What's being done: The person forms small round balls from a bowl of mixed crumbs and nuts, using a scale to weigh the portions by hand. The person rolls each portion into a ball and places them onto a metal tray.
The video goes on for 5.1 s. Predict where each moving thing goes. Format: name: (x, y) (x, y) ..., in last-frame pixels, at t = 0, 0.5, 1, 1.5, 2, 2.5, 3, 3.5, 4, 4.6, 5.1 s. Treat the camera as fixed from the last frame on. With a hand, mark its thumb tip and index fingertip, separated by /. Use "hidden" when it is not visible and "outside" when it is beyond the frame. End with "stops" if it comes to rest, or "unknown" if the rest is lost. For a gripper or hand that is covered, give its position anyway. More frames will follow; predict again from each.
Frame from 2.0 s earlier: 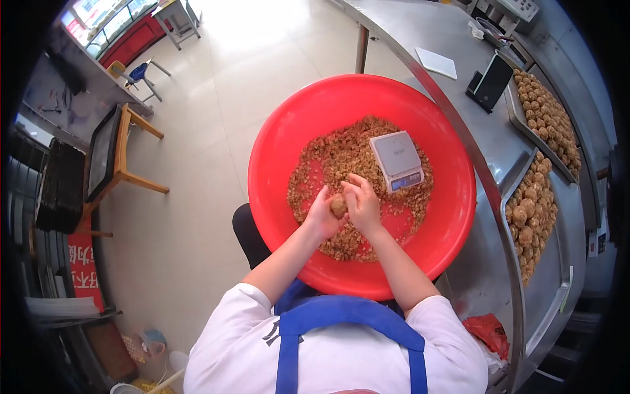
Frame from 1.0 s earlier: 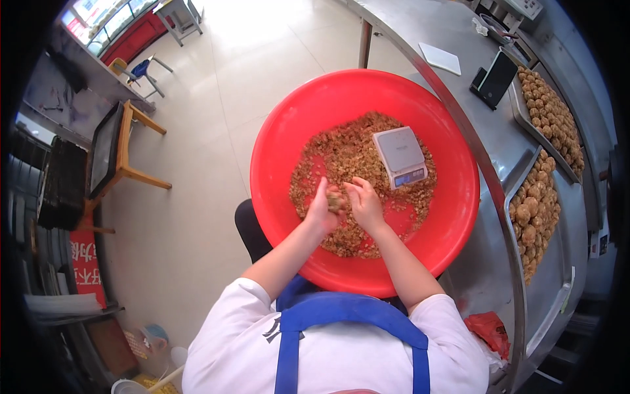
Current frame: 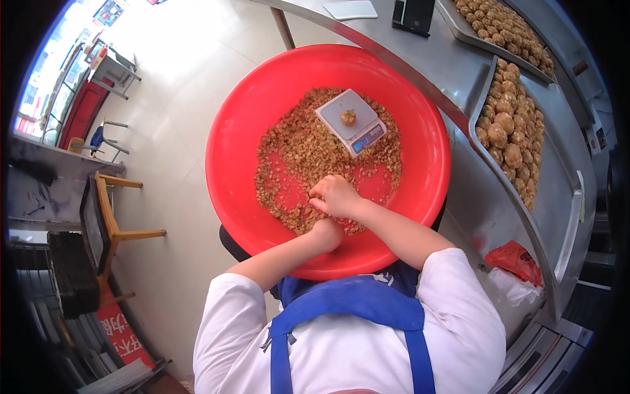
crumb and nut ball: (348, 117) (345, 117) (472, 92) hidden hidden hidden hidden hidden hidden hidden hidden
crumb and nut ball: hidden hidden hidden (328, 197) (327, 196) (325, 195) (312, 175) (310, 198) (308, 199) (304, 193) (302, 188)
left hand: (334, 239)/(332, 238) (337, 232)/(335, 230) (335, 226)/(332, 223) (322, 187)/(329, 194) (314, 177)/(314, 169) (321, 178)/(328, 172) (283, 178)/(291, 173) (289, 180)/(308, 182) (284, 184)/(304, 179) (282, 178)/(299, 175) (280, 179)/(301, 172)
right hand: (312, 203)/(315, 196) (320, 140)/(321, 131) (470, 103)/(473, 85) (523, 70)/(523, 80) (333, 184)/(353, 165) (312, 237)/(310, 231) (307, 177)/(309, 177) (305, 164)/(303, 162) (303, 133)/(303, 129) (317, 190)/(326, 188) (303, 177)/(305, 177)

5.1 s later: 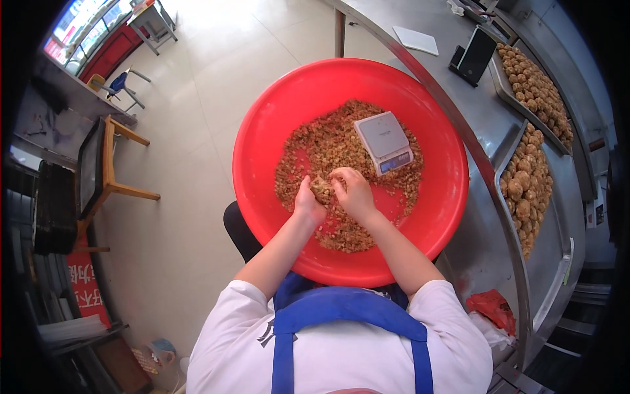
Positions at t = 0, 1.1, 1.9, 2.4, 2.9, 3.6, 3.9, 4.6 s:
crumb and nut ball: (322, 190) (331, 192) (314, 196) (325, 195) hidden hidden hidden (382, 136)
left hand: (304, 176)/(325, 175) (310, 172)/(341, 178) (301, 169)/(314, 181) (306, 178)/(327, 179) (307, 163)/(344, 170) (307, 167)/(350, 177) (347, 183)/(354, 194) (343, 252)/(341, 248)
right hand: (332, 180)/(333, 181) (325, 182)/(328, 181) (338, 182)/(338, 181) (329, 151)/(330, 146) (329, 181)/(325, 178) (332, 176)/(332, 176) (374, 126)/(375, 128) (330, 207)/(334, 200)

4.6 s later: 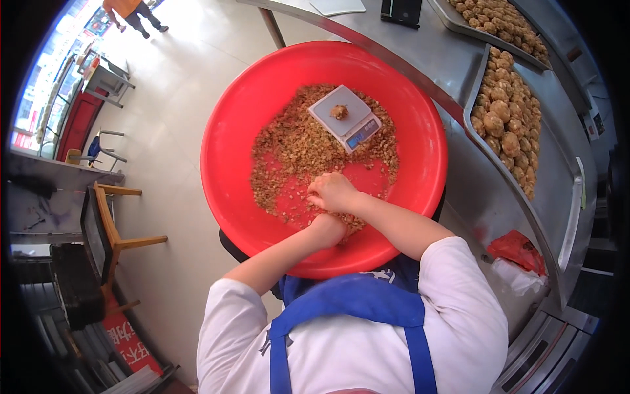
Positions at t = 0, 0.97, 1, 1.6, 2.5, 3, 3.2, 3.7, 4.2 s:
crumb and nut ball: (340, 112) (288, 189) (288, 189) hidden hidden hidden hidden hidden hidden
left hand: (340, 239)/(338, 235) (269, 171)/(288, 171) (268, 172)/(287, 173) (283, 165)/(293, 180) (279, 168)/(318, 166) (281, 171)/(331, 178) (302, 177)/(335, 184) (297, 170)/(316, 172) (312, 169)/(328, 169)
right hand: (311, 199)/(313, 192) (294, 192)/(289, 183) (293, 194)/(289, 187) (296, 191)/(298, 189) (302, 176)/(298, 171) (307, 171)/(320, 171) (449, 82)/(447, 90) (519, 48)/(526, 61) (337, 218)/(356, 208)

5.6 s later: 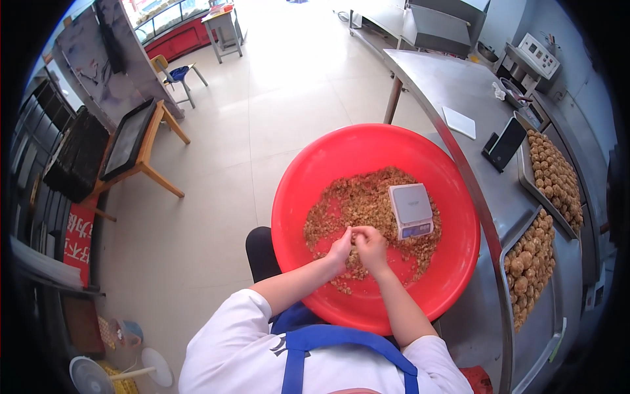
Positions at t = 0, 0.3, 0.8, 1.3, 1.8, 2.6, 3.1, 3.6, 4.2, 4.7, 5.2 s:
crumb and nut ball: hidden hidden hidden hidden hidden (338, 234) (349, 242) (348, 241) (348, 240) (347, 240) (341, 238)
left hand: (348, 228)/(358, 238) (340, 222)/(372, 236) (336, 218)/(351, 219) (338, 220)/(365, 237) (329, 211)/(335, 225) (326, 208)/(342, 219) (338, 216)/(358, 229) (337, 214)/(348, 226) (338, 214)/(348, 226) (344, 213)/(361, 224) (335, 213)/(341, 224)
right hand: (358, 234)/(355, 227) (350, 235)/(353, 236) (335, 237)/(340, 224) (345, 229)/(348, 237) (332, 240)/(332, 237) (349, 231)/(351, 224) (353, 230)/(352, 227) (351, 235)/(353, 230) (365, 229)/(365, 225) (357, 228)/(359, 226) (362, 233)/(364, 234)

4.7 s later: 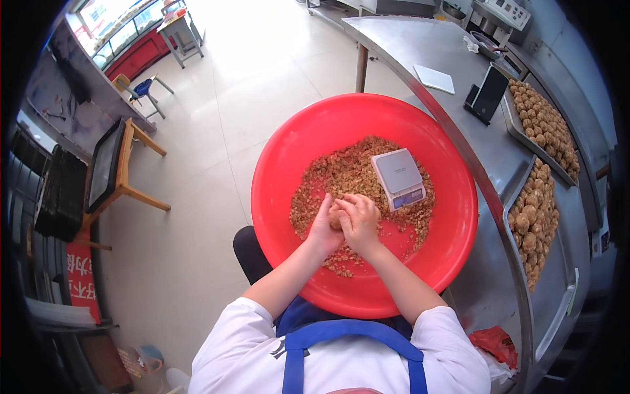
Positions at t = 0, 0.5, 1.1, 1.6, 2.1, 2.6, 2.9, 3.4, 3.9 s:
crumb and nut ball: (336, 222) (330, 220) (369, 195) (399, 174) (400, 174) (345, 209) hidden hidden hidden
left hand: (327, 194)/(348, 203) (319, 196)/(327, 206) (376, 274)/(376, 257) (329, 278)/(325, 276) (358, 266)/(357, 266) (318, 192)/(336, 200) (323, 192)/(334, 208) (329, 198)/(363, 212) (343, 204)/(366, 214)
right hand: (344, 208)/(346, 206) (351, 212)/(353, 212) (390, 170)/(398, 161) (336, 237)/(337, 234) (368, 178)/(371, 170) (339, 214)/(342, 204) (324, 225)/(327, 223) (344, 210)/(348, 211) (551, 247)/(547, 239)

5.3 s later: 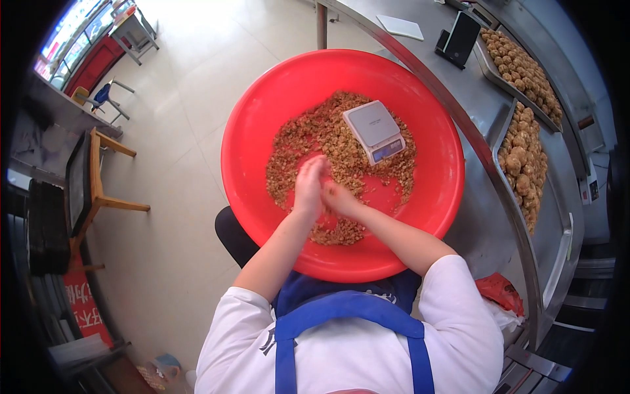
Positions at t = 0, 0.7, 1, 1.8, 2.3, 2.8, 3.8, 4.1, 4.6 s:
crumb and nut ball: hidden (328, 191) hidden hidden (314, 186) (310, 185) (303, 182) (309, 184) (319, 187)
left hand: (316, 159)/(323, 155) (311, 167)/(337, 172) (308, 164)/(345, 168) (304, 159)/(340, 163) (293, 159)/(309, 170) (302, 159)/(339, 163) (291, 156)/(300, 169) (299, 158)/(313, 163) (307, 169)/(318, 171)
right hand: (318, 195)/(318, 198) (335, 163)/(333, 165) (321, 165)/(333, 174) (323, 170)/(328, 173) (318, 179)/(318, 172) (329, 165)/(330, 165) (326, 172)/(327, 170) (313, 185)/(317, 179) (448, 44)/(479, 56)

